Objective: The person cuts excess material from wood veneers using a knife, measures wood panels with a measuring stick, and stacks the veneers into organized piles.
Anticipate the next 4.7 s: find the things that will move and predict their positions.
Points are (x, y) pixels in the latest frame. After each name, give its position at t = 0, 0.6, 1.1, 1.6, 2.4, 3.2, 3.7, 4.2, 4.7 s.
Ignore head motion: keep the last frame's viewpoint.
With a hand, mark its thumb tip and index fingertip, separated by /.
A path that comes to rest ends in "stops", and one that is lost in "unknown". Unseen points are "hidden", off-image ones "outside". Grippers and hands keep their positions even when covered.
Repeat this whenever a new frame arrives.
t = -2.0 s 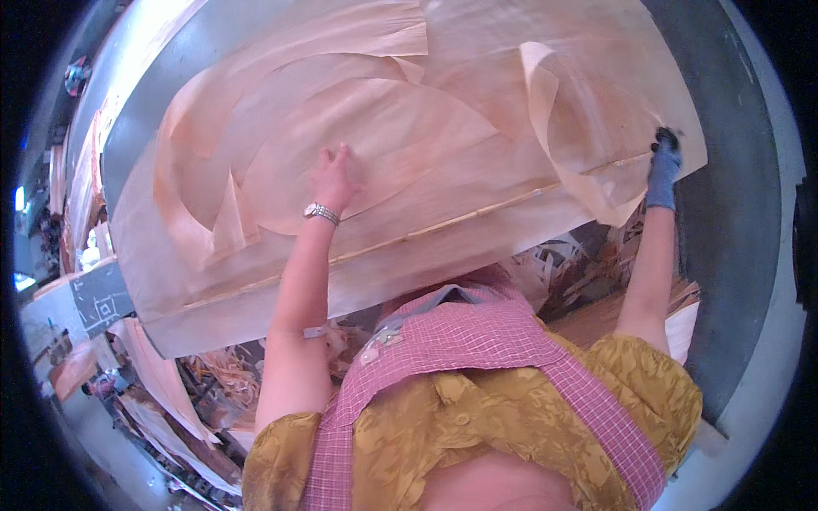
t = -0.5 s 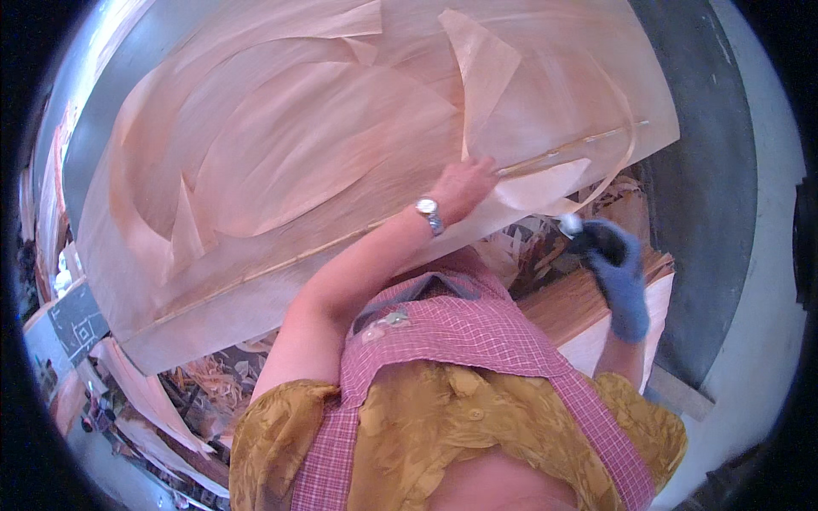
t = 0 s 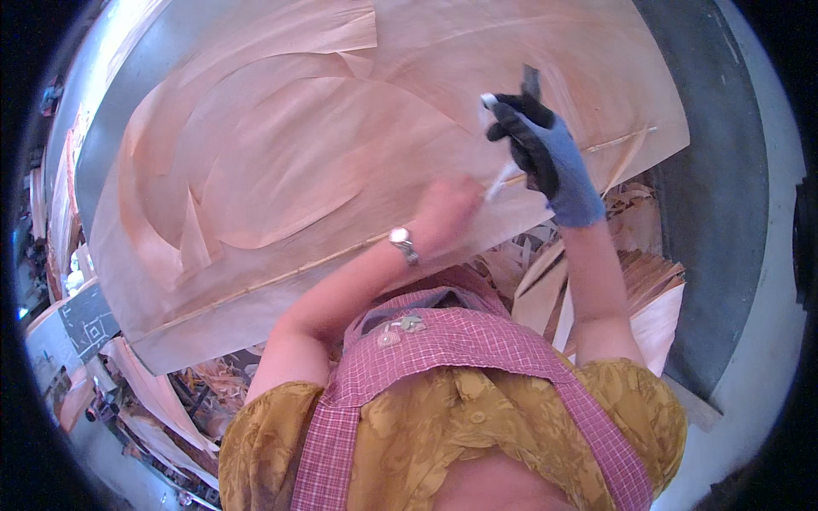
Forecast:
small dark knife: (530, 87) (483, 141) (419, 88) (296, 80) (369, 191) (212, 202) (217, 197) (196, 222) (191, 191)
large curved veneer offcut: (185, 79) (185, 79) (185, 79) (185, 79) (185, 79) (144, 254) (141, 232) (141, 232) (144, 146)
white tape strip: (498, 181) (461, 155) (397, 114) (318, 133) (377, 254) (248, 216) (221, 220) (214, 235) (207, 231)
left hand: (470, 208)/(474, 198) (442, 163)/(453, 129) (369, 131)/(352, 99) (284, 118)/(278, 94) (344, 233)/(346, 206) (194, 260)/(168, 259) (241, 232)/(213, 220) (226, 230)/(213, 219) (154, 168)/(129, 166)
right hand: (502, 109)/(492, 104) (467, 153)/(464, 157) (407, 115)/(411, 120) (283, 94)/(285, 100) (360, 209)/(364, 213) (217, 217)/(224, 210) (224, 210)/(234, 196) (204, 244)/(208, 244) (190, 211)/(194, 196)

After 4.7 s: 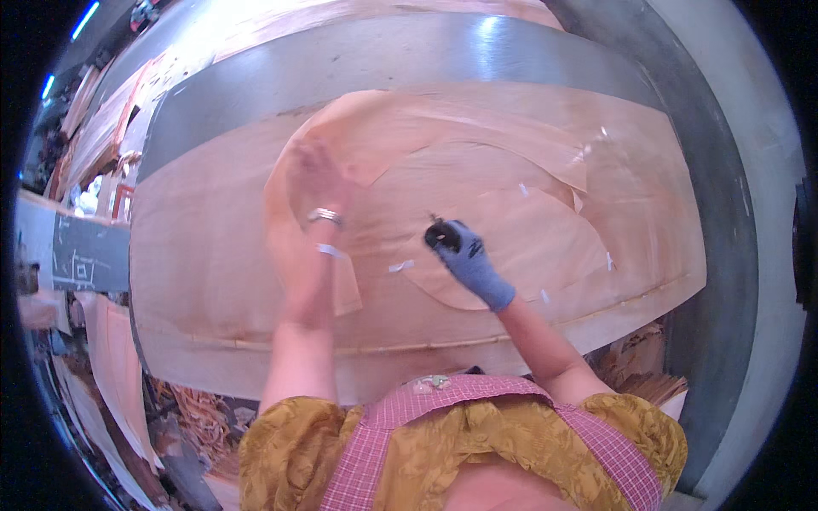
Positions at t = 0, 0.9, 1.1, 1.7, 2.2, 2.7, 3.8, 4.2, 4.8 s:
small dark knife: (437, 224) (432, 114) (440, 116) (426, 76) (408, 83) (270, 117) (462, 78) (451, 161) (306, 124)
large curved veneer offcut: (351, 134) (264, 183) (274, 185) (269, 154) (274, 152) (239, 171) (264, 163) (252, 160) (248, 176)
white tape strip: (329, 250) (329, 250) (329, 250) (329, 250) (329, 250) (329, 250) (329, 250) (329, 250) (285, 146)
left hand: (345, 165)/(316, 139) (185, 181)/(183, 168) (261, 158)/(262, 140) (252, 129)/(250, 128) (267, 123)/(258, 115) (267, 130)/(253, 122) (304, 119)/(290, 114) (306, 116)/(297, 118) (305, 118)/(300, 122)
right hand: (428, 242)/(433, 229) (433, 120)/(436, 109) (444, 123)/(446, 113) (428, 85)/(433, 80) (413, 87)/(417, 79) (283, 122)/(285, 115) (467, 76)/(468, 74) (458, 161)/(461, 155) (299, 136)/(298, 145)

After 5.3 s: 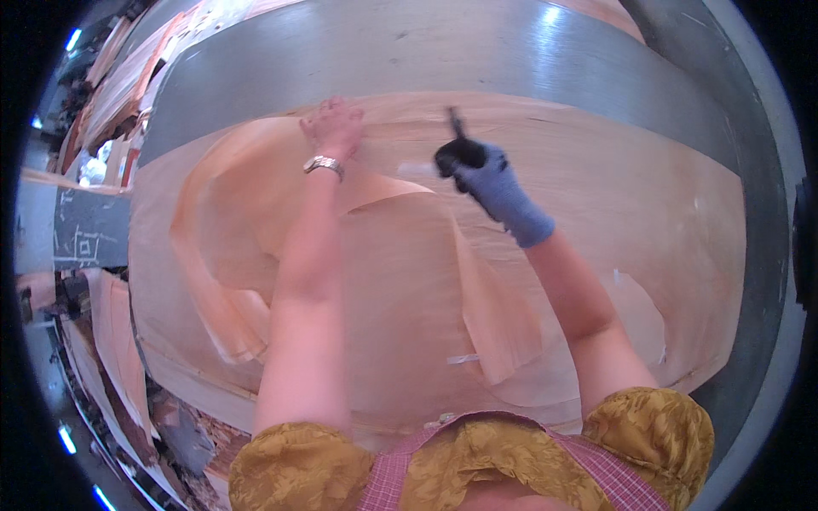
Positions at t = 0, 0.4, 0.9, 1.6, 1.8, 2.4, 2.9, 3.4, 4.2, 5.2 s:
small dark knife: (456, 128) (560, 124) (537, 115) (397, 82) (330, 85) (325, 91) (412, 188) (484, 336) outside (200, 423)
long bamboo stick: hidden hidden hidden hidden hidden hidden hidden (381, 428) (381, 428) (246, 407)
large curved veneer offcut: (275, 172) (275, 172) (275, 172) (270, 177) (254, 193) (252, 200) (248, 220) (318, 231) (525, 488) (331, 439)
white tape strip: (417, 170) (524, 131) (528, 141) (381, 115) (318, 116) (325, 132) (314, 132) (314, 132) hidden hidden
left hand: (361, 113)/(345, 102) (471, 120)/(475, 101) (518, 148)/(518, 133) (343, 153)/(309, 124) (318, 175)/(277, 152) (328, 138)/(315, 125) (286, 155)/(280, 141) (275, 244)/(269, 250) (262, 408)/(254, 389) (201, 406)/(211, 409)
right hand: (450, 157)/(447, 161) (537, 132)/(536, 136) (530, 135)/(535, 137) (393, 108)/(396, 109) (328, 111)/(335, 111) (322, 118)/(338, 114) (406, 220)/(420, 189) (452, 352)/(442, 333) outside (190, 421)/(194, 407)

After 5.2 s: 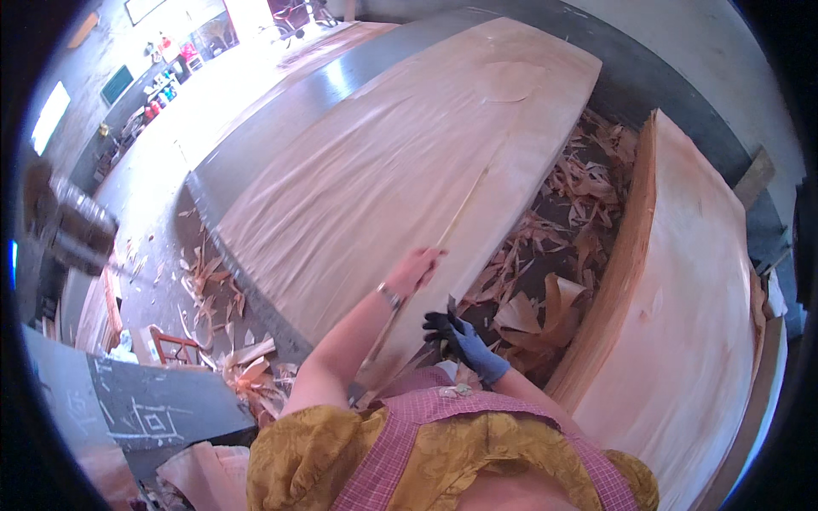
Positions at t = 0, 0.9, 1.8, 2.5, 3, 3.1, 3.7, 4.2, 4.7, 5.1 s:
small dark knife: (452, 310) (348, 369) (361, 406) (370, 378) (366, 363) (414, 338) (543, 155) (567, 233) (425, 444) (374, 403)
long bamboo stick: (458, 215) (342, 323) (414, 223) (372, 370) (336, 364) (336, 364) (336, 364) (336, 364) (336, 364) (340, 359)
large veneer sheet: (403, 185) (385, 301) (426, 182) (457, 216) (451, 213) stops
narrow veneer strip: hidden hidden hidden (478, 113) (478, 113) (478, 113) (530, 125) (560, 171) (444, 372) (444, 372)
left hand: (435, 251)/(444, 258) (230, 236)/(233, 237) (391, 248)/(391, 248) (473, 367)/(473, 360) (410, 228)/(414, 209) (390, 200)/(391, 185) (366, 195)/(367, 183) (368, 194)/(367, 182) (367, 185)/(365, 172) (340, 378)/(330, 368)
right hand: (444, 324)/(431, 319) (340, 378)/(340, 376) (349, 398)/(358, 397) (360, 380)/(377, 382) (363, 364)/(371, 357) (410, 338)/(416, 331) (538, 158)/(548, 161) (557, 233)/(570, 235) (417, 443)/(424, 445) (364, 402)/(373, 397)

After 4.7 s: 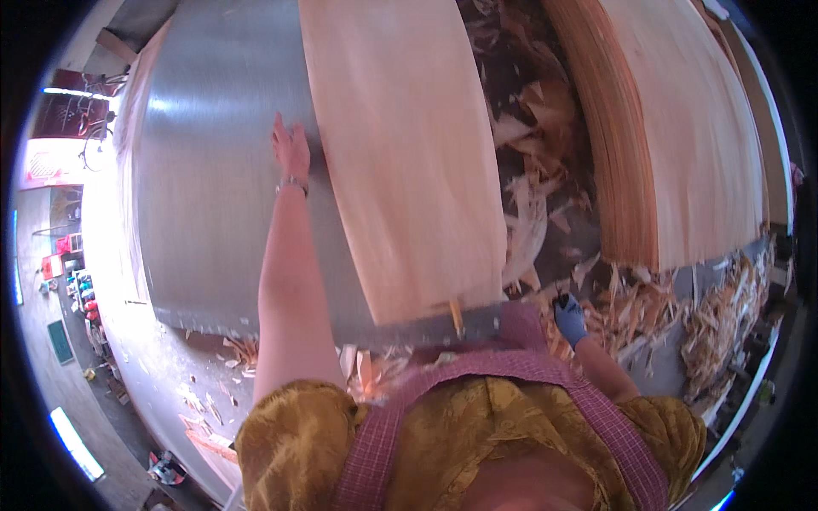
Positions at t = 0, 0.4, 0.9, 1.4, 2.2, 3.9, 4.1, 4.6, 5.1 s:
small dark knife: (560, 298) (514, 310) (452, 278) (665, 294) (778, 278) (749, 230) (751, 224) (746, 245) (744, 244)
long bamboo stick: (456, 316) (454, 305) (438, 359) (641, 327) (776, 269) (752, 208) (754, 204) (750, 225) hidden
large veneer sheet: (409, 141) (409, 141) (394, 68) (555, 77) (721, 135) (720, 110) (720, 105) (719, 121) (701, 165)
left hand: (305, 123)/(290, 114) (467, 319)/(448, 319) (446, 342)/(438, 342) (498, 341)/(497, 346) (612, 232)/(613, 226) (657, 232)/(650, 222) (650, 213)/(646, 207) (645, 247)/(638, 236) (637, 257)/(626, 261)
right hand: (554, 303)/(559, 299) (505, 317)/(507, 306) (440, 283)/(441, 276) (654, 298)/(646, 304) (775, 276)/(770, 275) (749, 231)/(748, 226) (751, 224)/(751, 219) (745, 243)/(747, 237) (743, 243)/(745, 237)

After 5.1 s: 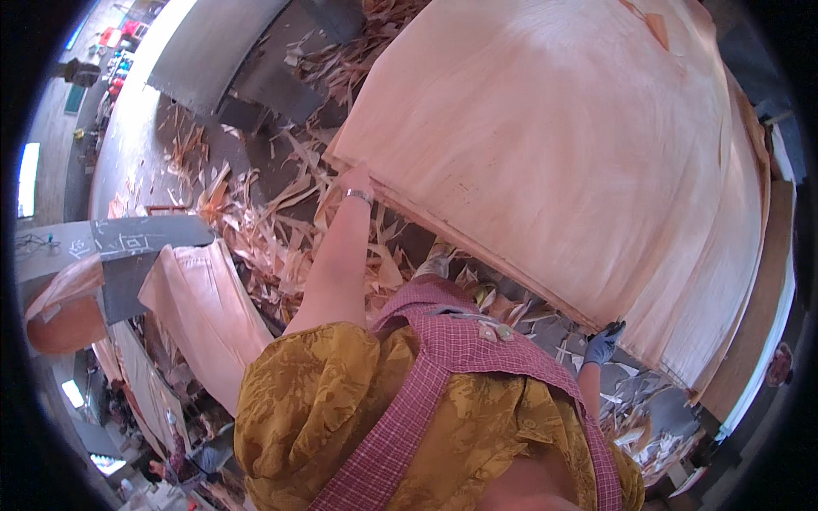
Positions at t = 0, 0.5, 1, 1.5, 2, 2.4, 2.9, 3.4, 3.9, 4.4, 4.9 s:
small dark knife: (616, 328) (625, 333) (622, 339) (612, 333) (611, 333) (607, 338) (588, 378) (588, 443) (532, 381) (531, 333) (547, 294)
long bamboo stick: hidden hidden hidden (625, 315) (623, 313) (621, 313) (688, 253) (715, 293) (650, 189) (536, 114) (596, 76)
large veneer sheet: (537, 128) (528, 132) (533, 148) (548, 174) (548, 177) (588, 163) (630, 143) (576, 102) stops
long torn veneer scrap: (649, 22) (649, 22) (649, 22) (649, 22) (649, 22) (649, 22) (649, 22) (649, 22) (649, 22) outside hidden
left hand: (361, 161)/(355, 163) (356, 158)/(356, 162) (366, 167)/(364, 169) (348, 163)/(349, 169) (347, 162)/(349, 168) (396, 174)/(385, 162) (487, 242)/(495, 213) (492, 228)/(489, 215) (600, 306)/(588, 305) (549, 226)/(542, 237) (597, 177)/(587, 168)
right hand: (613, 324)/(625, 321) (623, 329)/(636, 326) (617, 336)/(632, 331) (612, 328)/(619, 327) (610, 328)/(617, 328) (597, 342)/(614, 344) (587, 374)/(585, 379) (588, 437)/(585, 439) (531, 372)/(533, 377) (521, 333)/(531, 328) (541, 291)/(546, 293)

